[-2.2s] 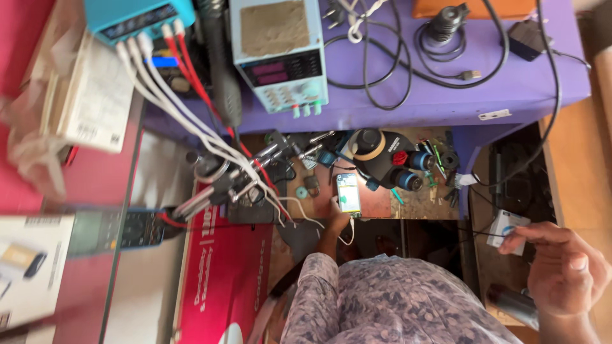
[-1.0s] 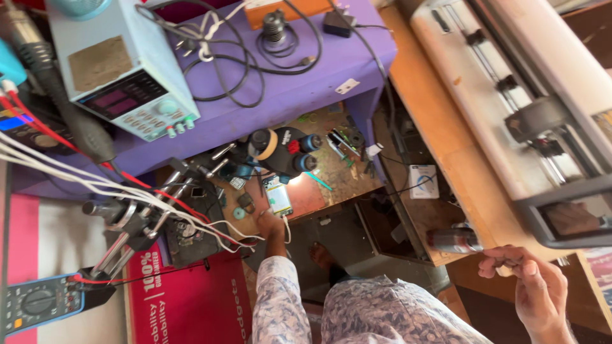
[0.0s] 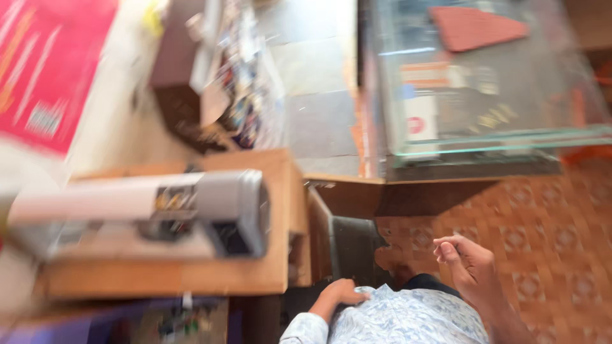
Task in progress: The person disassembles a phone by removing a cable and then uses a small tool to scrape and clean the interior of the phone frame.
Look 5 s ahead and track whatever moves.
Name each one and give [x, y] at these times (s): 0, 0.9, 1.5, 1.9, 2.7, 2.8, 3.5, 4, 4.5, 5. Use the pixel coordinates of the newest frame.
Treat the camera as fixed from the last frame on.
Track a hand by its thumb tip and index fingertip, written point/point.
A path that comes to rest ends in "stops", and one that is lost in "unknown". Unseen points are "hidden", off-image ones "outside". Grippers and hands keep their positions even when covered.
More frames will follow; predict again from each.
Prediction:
left hand: [372, 298]/[352, 295] [579, 274]/[582, 218] [536, 154]/[514, 139] [513, 96]/[506, 92] [510, 61]/[501, 61] [512, 57]/[502, 59] stops
right hand: [446, 246]/[438, 244] outside/[591, 225] [603, 145]/[584, 144] [498, 132]/[494, 109] [482, 96]/[474, 94] [482, 73]/[477, 70] [482, 62]/[478, 65] [500, 92]/[484, 77] [555, 90]/[545, 81] [497, 36]/[501, 47]

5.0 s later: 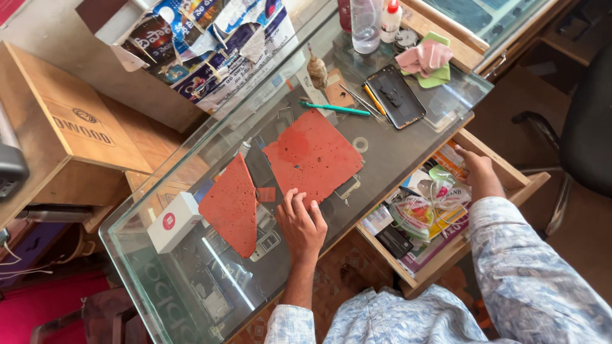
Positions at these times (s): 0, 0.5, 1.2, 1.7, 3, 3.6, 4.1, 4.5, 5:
orange and white Mercury envelope: [449, 158] [466, 151] [510, 168] [292, 209] [243, 186] [249, 176] [234, 184] [266, 194] [231, 263]
yellow rubber band: hidden hidden hidden hidden hidden hidden [260, 178] [257, 147] [215, 217]
left hand: [313, 201]/[302, 193] [314, 201]/[304, 194] [315, 202]/[305, 196] [304, 209]/[301, 184] [229, 188]/[239, 171] [244, 165]/[253, 152] [218, 180]/[232, 164] [252, 184]/[262, 167] [192, 275]/[218, 238]
right hand: [454, 145]/[464, 159] [465, 151]/[474, 154] [545, 157]/[523, 148] [338, 210]/[335, 193] [300, 179]/[301, 183] [288, 173]/[273, 168] [302, 183]/[312, 178] [291, 134]/[305, 136] [244, 227]/[242, 221]

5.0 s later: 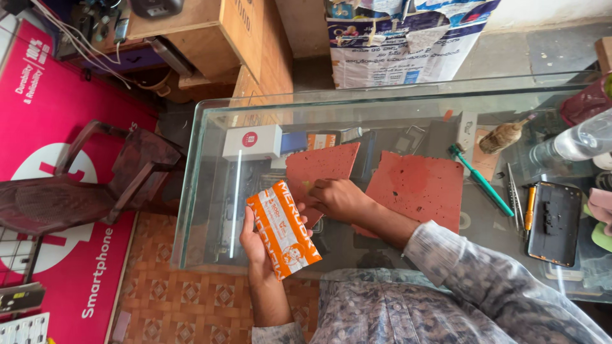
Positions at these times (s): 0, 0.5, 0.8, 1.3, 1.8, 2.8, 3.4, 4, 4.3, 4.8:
orange and white Mercury envelope: [284, 229] [333, 231] [381, 233] [389, 216] [399, 201] [370, 206] [296, 205] stops
white packet with cartoon print: hidden [305, 198] [312, 211] [261, 202] [256, 200] stops
yellow rubber band: [307, 186] [310, 190] [312, 193] [316, 198] [316, 198] [316, 198] hidden hidden hidden hidden
black phone without back cover: hidden hidden hidden hidden hidden [445, 184] [417, 196] [399, 212] [404, 210] [402, 206]
left hand: [245, 209]/[286, 196] [308, 200]/[327, 200] [304, 197]/[319, 185] [268, 184]/[261, 175] [406, 243]/[376, 178] [397, 232]/[369, 173] [426, 229]/[400, 175] [379, 203]/[415, 198] [380, 197]/[421, 194] [375, 187]/[422, 190]
right hand: [312, 204]/[314, 198] [347, 196]/[342, 187] [397, 211]/[396, 210] [422, 199]/[418, 197] [411, 204]/[414, 195] [495, 172]/[486, 182] [430, 171]/[426, 179] [425, 206]/[436, 187] [422, 198]/[432, 177] [422, 189]/[423, 167]

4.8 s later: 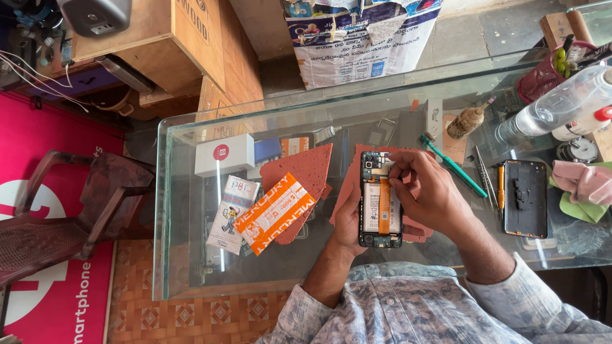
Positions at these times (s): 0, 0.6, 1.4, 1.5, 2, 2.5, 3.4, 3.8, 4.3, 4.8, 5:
black phone without back cover: [381, 200] [370, 191] [388, 204] [388, 205] [388, 203] [388, 201] [379, 195] [379, 200] [372, 192] [371, 186] [365, 183]
left hand: [352, 184]/[397, 181] [342, 174]/[383, 161] [360, 191]/[401, 188] [362, 193]/[401, 190] [365, 189]/[401, 194] [366, 187]/[401, 193] [349, 177]/[390, 169] [346, 183]/[385, 162] [379, 202]/[367, 156] [400, 186]/[361, 169] [394, 185]/[355, 170]
right hand: [397, 180]/[395, 159] [393, 234]/[391, 220] [403, 193]/[408, 178] [401, 191]/[409, 173] [404, 187]/[398, 162] [400, 181]/[398, 158] [433, 228]/[427, 239] [430, 249]/[428, 254] [415, 214]/[409, 202] [405, 200]/[401, 179] [440, 181]/[445, 170]

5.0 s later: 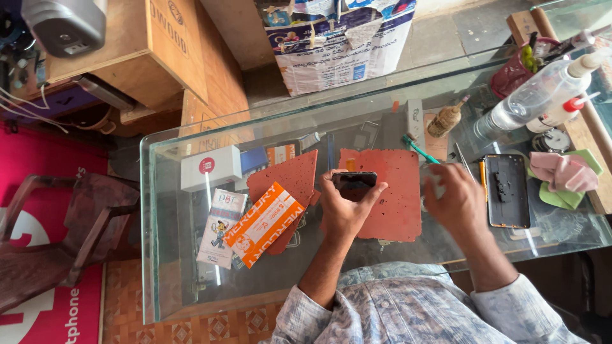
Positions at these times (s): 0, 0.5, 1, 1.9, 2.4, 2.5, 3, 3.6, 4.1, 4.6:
black phone without back cover: [354, 185] [359, 186] [359, 182] [359, 183] [360, 190] [360, 190] [338, 185] [335, 182] stops
metal tweezers: [463, 160] [450, 173] [438, 185] [429, 186] [413, 169] [411, 165] [412, 180] [380, 186] [385, 193] [399, 201]
left hand: [382, 186]/[343, 173] [387, 185]/[347, 170] [385, 180]/[349, 167] [384, 181]/[349, 171] [381, 189]/[342, 173] [381, 192]/[347, 175] [348, 167]/[317, 165] [336, 162]/[320, 161] [328, 159]/[309, 165] [330, 165]/[318, 161]
right hand: [427, 179]/[430, 168] [475, 158]/[483, 156] [412, 181]/[421, 169] [403, 177]/[409, 171] [404, 165]/[397, 176] [403, 163]/[395, 174] [394, 176]/[394, 169] [366, 186]/[364, 177] [369, 192]/[369, 188] [383, 203]/[381, 199]

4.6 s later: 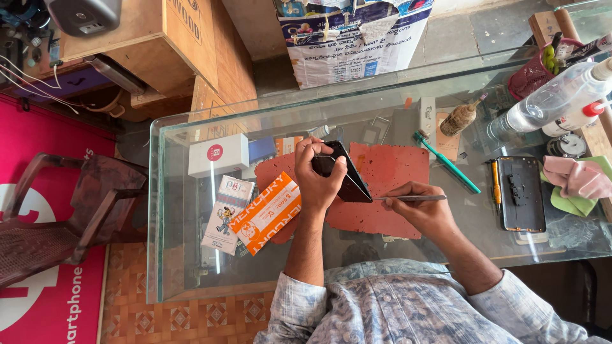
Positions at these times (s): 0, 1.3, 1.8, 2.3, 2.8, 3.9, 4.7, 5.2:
black phone without back cover: [344, 173] [351, 189] [356, 200] [370, 178] [373, 180] [363, 187] [357, 183] [356, 185]
metal tweezers: [411, 198] [382, 209] [389, 205] [409, 186] [413, 182] [425, 177] [432, 189] hidden
small stained brown dropper bottle: [459, 118] [459, 118] [459, 118] [459, 118] [459, 118] [459, 118] [460, 120] [437, 189]
left hand: [341, 159]/[329, 154] [360, 213]/[344, 178] [363, 227]/[324, 195] [355, 199]/[348, 176] [364, 188]/[349, 164] [342, 175]/[337, 172] [339, 176]/[336, 178] [339, 180]/[335, 176]
right hand: [392, 201]/[390, 197] [361, 200]/[369, 194] [368, 195]/[373, 186] [382, 180]/[377, 169] [387, 179]/[373, 172] [421, 176]/[411, 159] [447, 129]/[472, 109] [426, 195]/[440, 172]

